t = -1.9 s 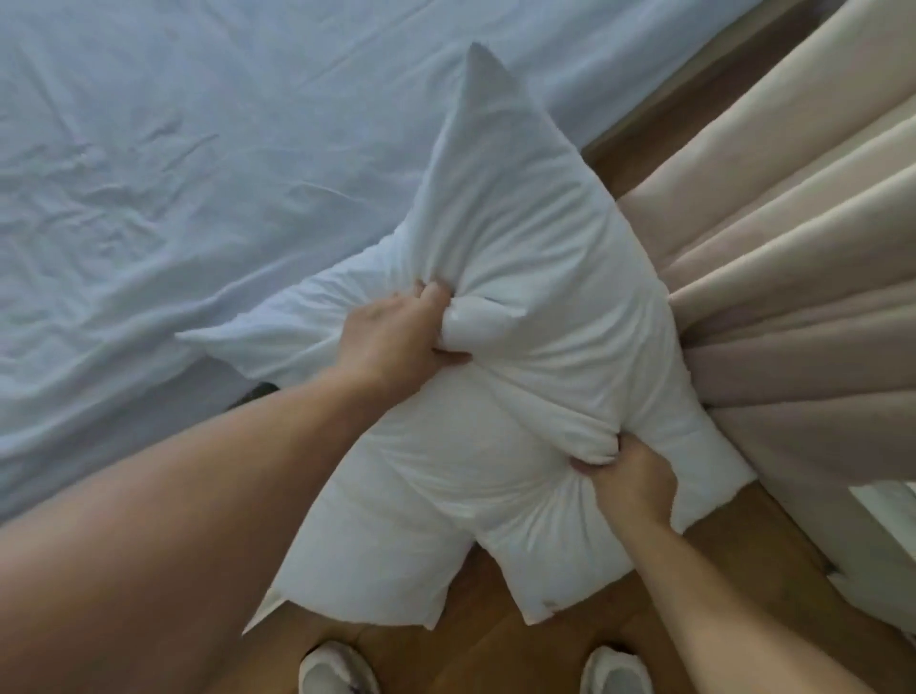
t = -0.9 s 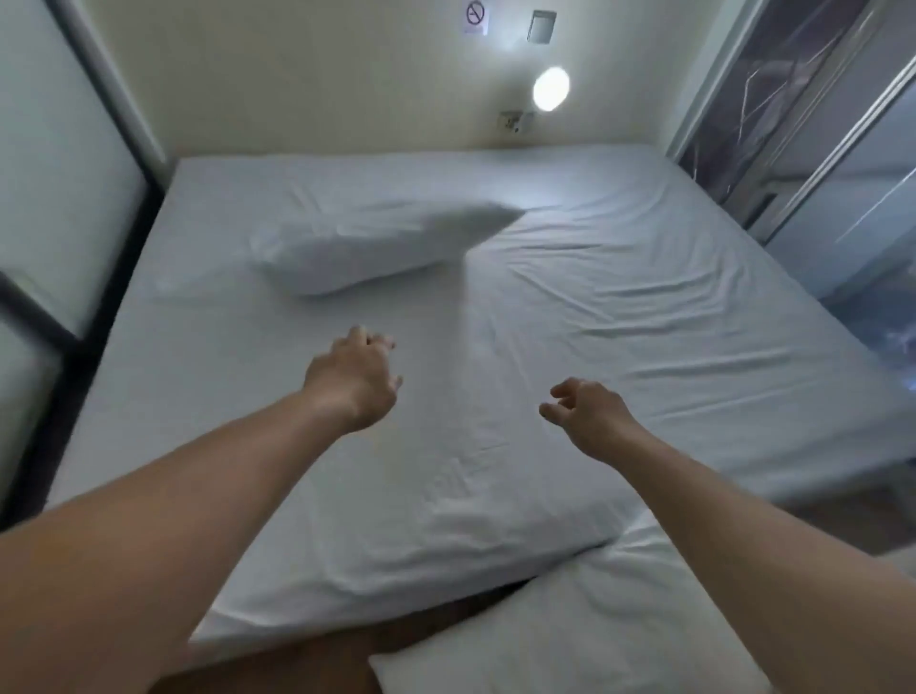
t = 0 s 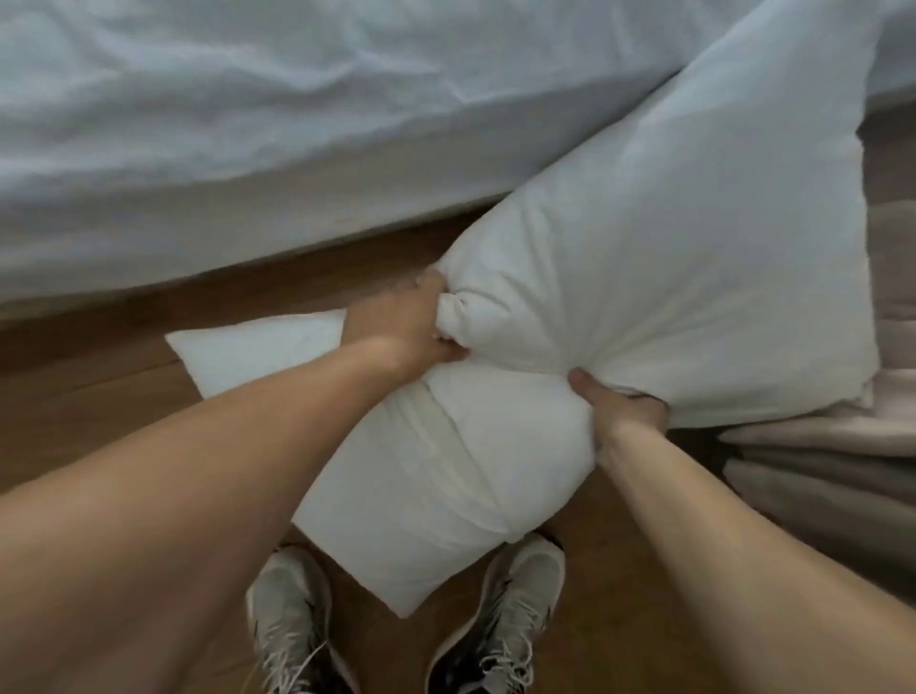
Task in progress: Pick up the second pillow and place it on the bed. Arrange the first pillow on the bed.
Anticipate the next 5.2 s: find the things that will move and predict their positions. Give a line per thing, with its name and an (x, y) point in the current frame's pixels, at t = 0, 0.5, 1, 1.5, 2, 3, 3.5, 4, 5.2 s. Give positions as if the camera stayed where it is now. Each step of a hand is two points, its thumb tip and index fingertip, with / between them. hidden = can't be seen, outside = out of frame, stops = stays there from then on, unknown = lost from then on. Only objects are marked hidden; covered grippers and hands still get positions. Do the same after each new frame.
white pillow: (565, 329) (488, 88) outside stops

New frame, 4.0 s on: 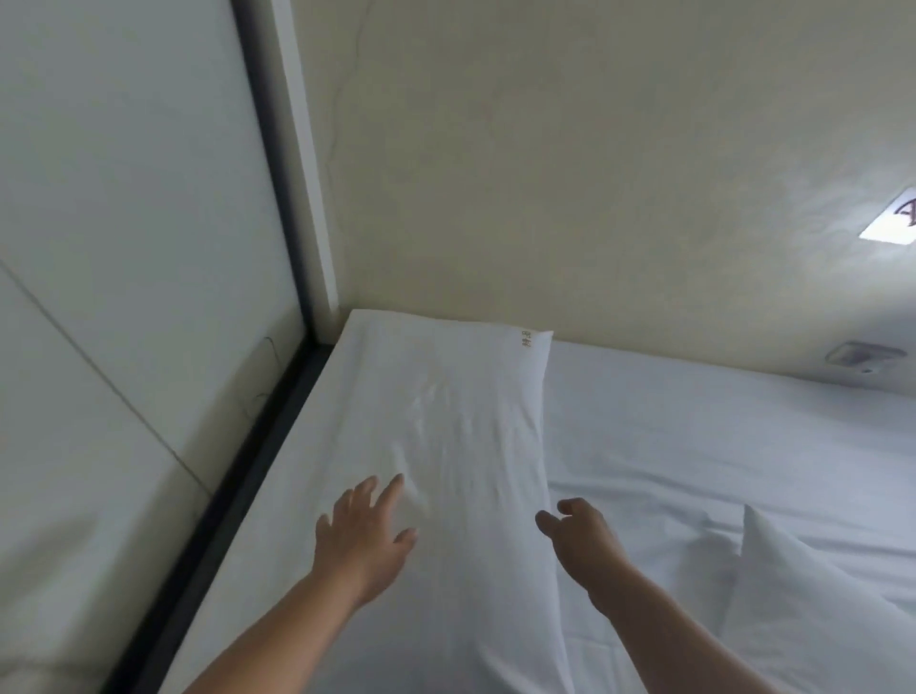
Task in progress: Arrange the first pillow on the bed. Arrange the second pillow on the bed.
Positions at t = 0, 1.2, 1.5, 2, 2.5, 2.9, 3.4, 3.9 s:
white pillow: (437, 501) (423, 428) (405, 436) (401, 468) stops
left hand: (413, 522)/(398, 471) (354, 379)/(346, 366) (348, 460)/(296, 445) (355, 461)/(334, 420) (321, 574)/(312, 537) (341, 506)/(345, 484) (439, 574)/(442, 526) outside
right hand: (541, 514)/(558, 505) (494, 410)/(517, 392) (459, 457)/(500, 458) (419, 461)/(444, 419) (408, 556)/(437, 518) (434, 467)/(458, 427) (496, 553)/(518, 505) outside

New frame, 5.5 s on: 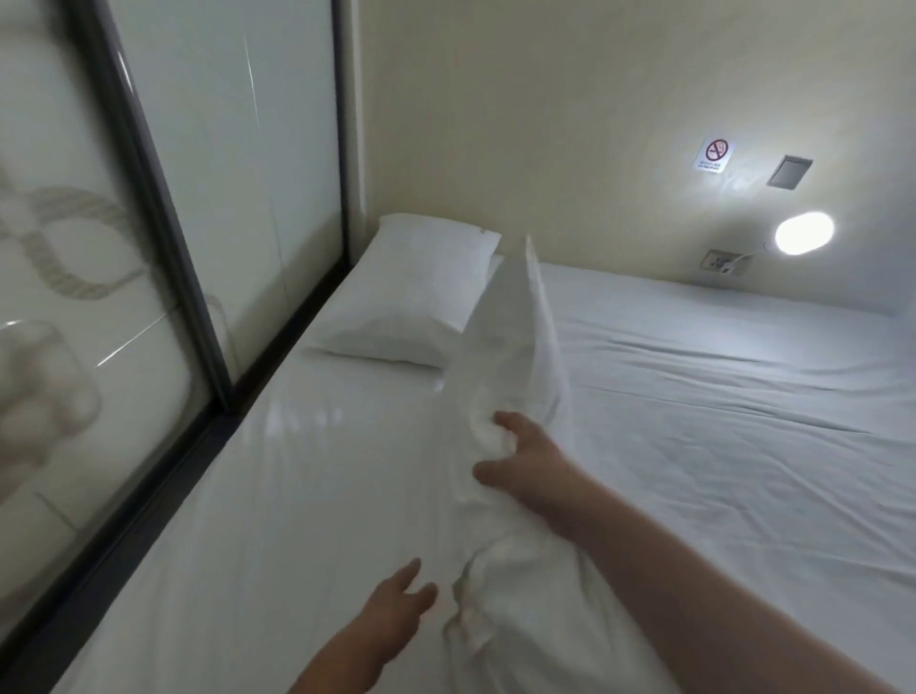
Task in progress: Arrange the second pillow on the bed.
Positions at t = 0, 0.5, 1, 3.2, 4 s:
white pillow: (522, 501) (328, 592) (339, 534) (342, 502) (358, 456)
left hand: (438, 579)/(421, 560) (226, 510)/(207, 511) (272, 542)/(243, 549) (238, 493)/(200, 502) (335, 495)/(317, 498)
right hand: (469, 472)/(485, 418) (527, 558)/(531, 562) (408, 550)/(424, 554) (405, 549)/(438, 544) (393, 464)/(392, 435)

